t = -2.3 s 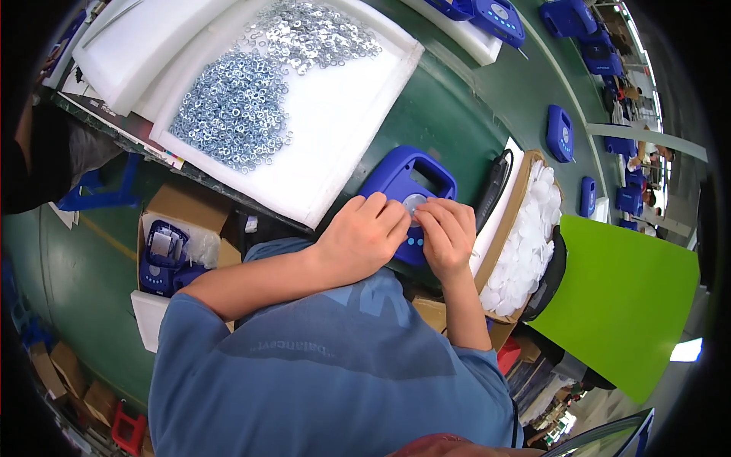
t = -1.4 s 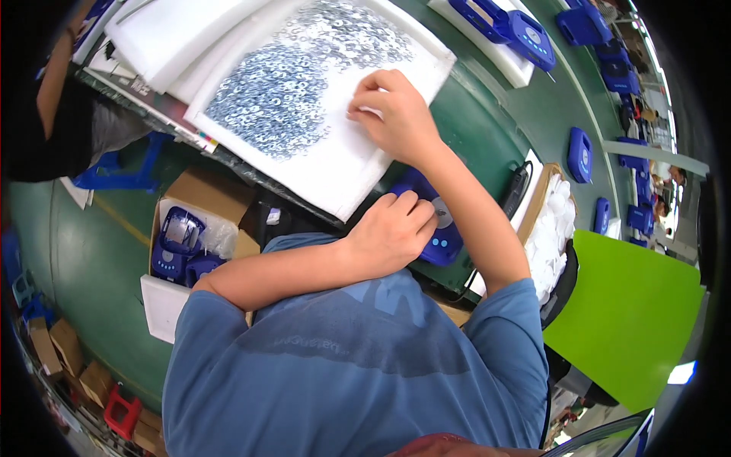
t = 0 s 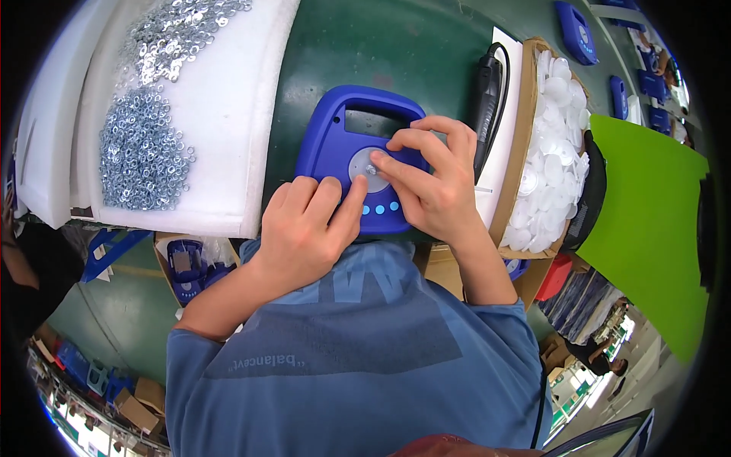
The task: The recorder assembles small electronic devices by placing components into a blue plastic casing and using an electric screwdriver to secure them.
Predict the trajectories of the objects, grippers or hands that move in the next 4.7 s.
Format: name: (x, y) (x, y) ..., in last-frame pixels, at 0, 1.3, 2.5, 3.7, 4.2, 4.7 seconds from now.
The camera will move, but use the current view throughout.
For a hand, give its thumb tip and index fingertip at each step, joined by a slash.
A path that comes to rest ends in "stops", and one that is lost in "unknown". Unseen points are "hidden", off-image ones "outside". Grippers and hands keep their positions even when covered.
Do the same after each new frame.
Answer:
blue plastic casing: (365, 160) (365, 162) (359, 163) (377, 186) (378, 185) (386, 197)
black electric screwdriver: (485, 103) (550, 255) (498, 202) (498, 121) stops
small metal nut: (371, 169) (376, 164) hidden (370, 152) (372, 154) (377, 157)
left hand: (341, 210)/(361, 181) (352, 204)/(363, 177) (358, 201)/(370, 174) (330, 213)/(345, 197) (316, 213)/(345, 193) (299, 205)/(325, 162)
right hand: (390, 172)/(377, 156) (552, 315)/(597, 158) (410, 164)/(472, 122) (390, 225)/(402, 195) (408, 217)/(406, 196) (410, 209)/(418, 191)

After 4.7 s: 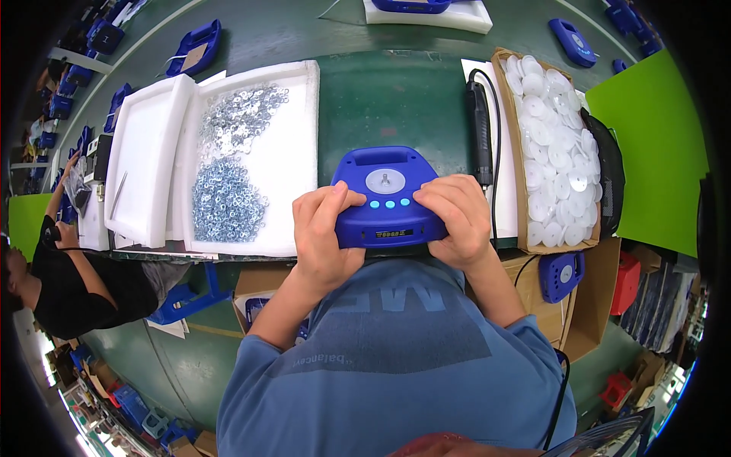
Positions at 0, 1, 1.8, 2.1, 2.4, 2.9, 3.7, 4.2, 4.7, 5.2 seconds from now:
blue plastic casing: (386, 197) (438, 206) outside (321, 1) stops
blue plastic casing: (411, 5) (411, 5) (411, 5) outside hidden (419, 146) (395, 193) (398, 195) (401, 194) (381, 206)
translucent white plastic disc: hidden hidden hidden hidden hidden (540, 92) (401, 197) (404, 199) (405, 198) (412, 192)
left hand: (344, 229)/(343, 181) (399, 209)/(413, 171) (338, 1)/outside (473, 22)/(463, 5) outside (355, 161)/(361, 162) (390, 225)/(377, 201) (406, 238)/(396, 211) (407, 236)/(401, 207) (419, 226)/(405, 207)
right hand: (427, 218)/(419, 196) (449, 197)/(450, 173) (545, 189)/(561, 175) (537, 181)/(552, 170) (549, 125)/(553, 114) (548, 101)/(550, 94) (423, 197)/(416, 196) (438, 197)/(412, 190) (338, 126)/(328, 118) (298, 111)/(290, 107)

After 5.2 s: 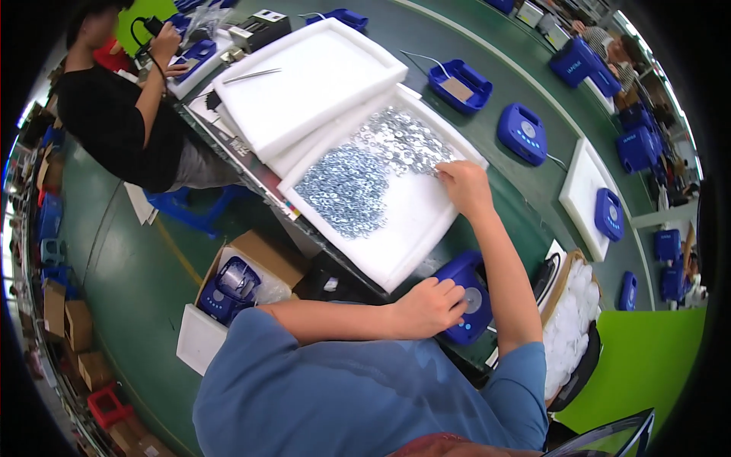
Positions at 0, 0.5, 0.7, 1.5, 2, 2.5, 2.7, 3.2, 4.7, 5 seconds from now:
black electric screwdriver: (545, 278) (545, 278) (545, 278) (545, 278) (545, 278) (545, 278) (545, 278) (545, 278) (535, 314) (533, 313)
small metal washer: hidden hidden (428, 173) (465, 301) (471, 298) (469, 299) (467, 297) hidden hidden hidden
small metal nut: hidden hidden hidden hidden hidden (442, 236) (478, 290) (465, 300) hidden hidden
right hand: (441, 178)/(438, 169) (430, 171)/(429, 168) (430, 177)/(430, 173) (469, 306)/(472, 303) (425, 215)/(424, 208) (447, 241)/(450, 236) (475, 293)/(480, 291) (473, 301)/(478, 299) (513, 290)/(543, 278) (510, 292)/(536, 285)

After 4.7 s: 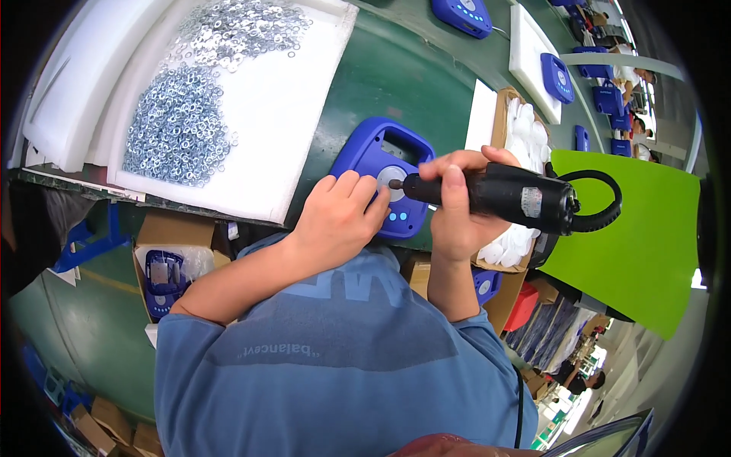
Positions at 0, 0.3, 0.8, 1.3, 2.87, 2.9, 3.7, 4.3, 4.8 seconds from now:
blue plastic casing: (385, 176) (386, 176) (386, 176) (386, 176) (420, 200) (424, 203) (581, 154) outside outside
blue plastic casing: hidden hidden hidden outside outside outside outside outside (514, 5)
black electric screwdriver: (493, 194) (492, 196) (491, 198) (542, 171) (472, 153) stops
translucent white plastic disc: (392, 183) (391, 182) (393, 182) (401, 185) (434, 183) (438, 185) (406, 1) outside outside
left hand: (382, 213)/(380, 194) (381, 213)/(386, 191) (380, 214)/(387, 191) (364, 234)/(375, 200) (369, 206)/(405, 186) (374, 205)/(409, 184) (512, 113)/(527, 108) outside (500, 1)/outside
right hand: (451, 164)/(491, 139) (447, 170)/(483, 152) (435, 166)/(472, 157) (543, 145)/(549, 133) (424, 208)/(442, 186) (424, 208)/(444, 184) (534, 218)/(568, 217) (492, 218)/(510, 208) (527, 193)/(533, 189)

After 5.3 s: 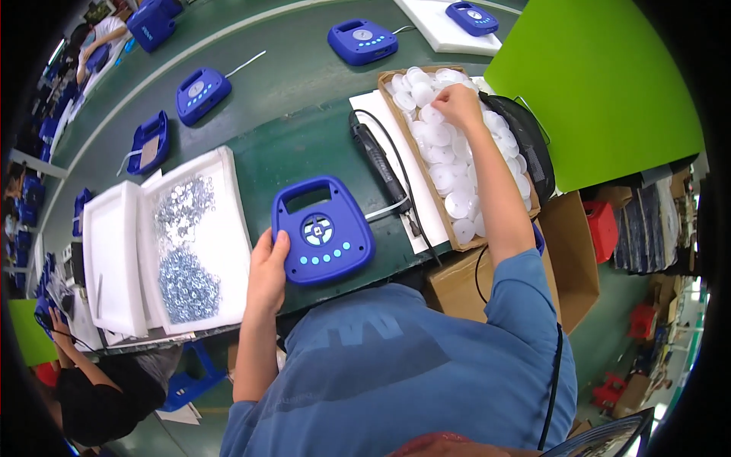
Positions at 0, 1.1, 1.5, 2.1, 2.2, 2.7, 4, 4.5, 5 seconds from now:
blue plastic casing: (322, 228) (321, 250) (321, 249) (323, 249) (322, 248) (320, 244) (325, 250) stops
black electric screwdriver: (380, 167) (380, 167) (380, 167) (380, 167) (380, 167) (380, 167) (380, 167) (380, 167) (420, 126)
translucent white plastic disc: (431, 112) (327, 251) stops
small metal washer: hidden hidden hidden (224, 199) (263, 226) (333, 247) (331, 246) hidden hidden
small metal nut: hidden hidden hidden hidden hidden hidden (272, 241) (337, 245) (328, 250)
left hand: (281, 228)/(287, 222) (338, 285)/(325, 262) (340, 287)/(325, 261) (349, 280)/(328, 257) (350, 279)/(328, 258) (350, 279)/(329, 260) (348, 277)/(331, 259) (344, 278)/(329, 258) (339, 283)/(326, 262)
right hand: (432, 108)/(434, 104) (349, 241)/(328, 238) (350, 245)/(327, 243) (231, 202)/(228, 201) (268, 221)/(264, 219) (339, 242)/(332, 240) (277, 239)/(271, 238) (345, 238)/(339, 235) (406, 121)/(429, 119)

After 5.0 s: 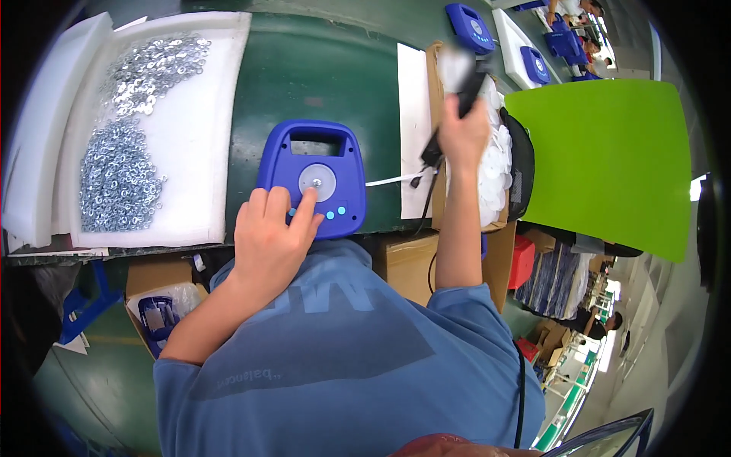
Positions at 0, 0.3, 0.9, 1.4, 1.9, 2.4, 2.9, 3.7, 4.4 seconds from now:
blue plastic casing: (313, 178) (316, 178) (316, 177) (317, 176) (316, 177) (316, 177) (312, 188) (325, 189) (328, 183)
black electric screwdriver: (456, 109) (514, 173) (387, 184) (391, 176) (397, 164) (396, 148) (426, 112) (428, 122) (428, 122)
translucent white plastic disc: (318, 182) (321, 181) (324, 182) (326, 181) (325, 181) (322, 179) (317, 190) (326, 174) (329, 161)
small metal nut: (318, 182) (321, 181) hidden hidden hidden hidden (317, 190) (326, 173) (329, 160)
left hand: (313, 224)/(312, 195) (316, 223)/(314, 193) (325, 222)/(318, 191) (324, 220)/(322, 190) (322, 217)/(320, 189) (320, 214)/(320, 188) (285, 246)/(297, 225) (283, 232)/(308, 200) (283, 204)/(309, 175)
right hand: (449, 96)/(465, 107) (566, 183)/(553, 128) (355, 181)/(411, 118) (354, 155)/(392, 113) (354, 140)/(378, 123) (350, 141)/(370, 94) (409, 99)/(426, 105) (365, 220)/(359, 201) (366, 197)/(364, 175)

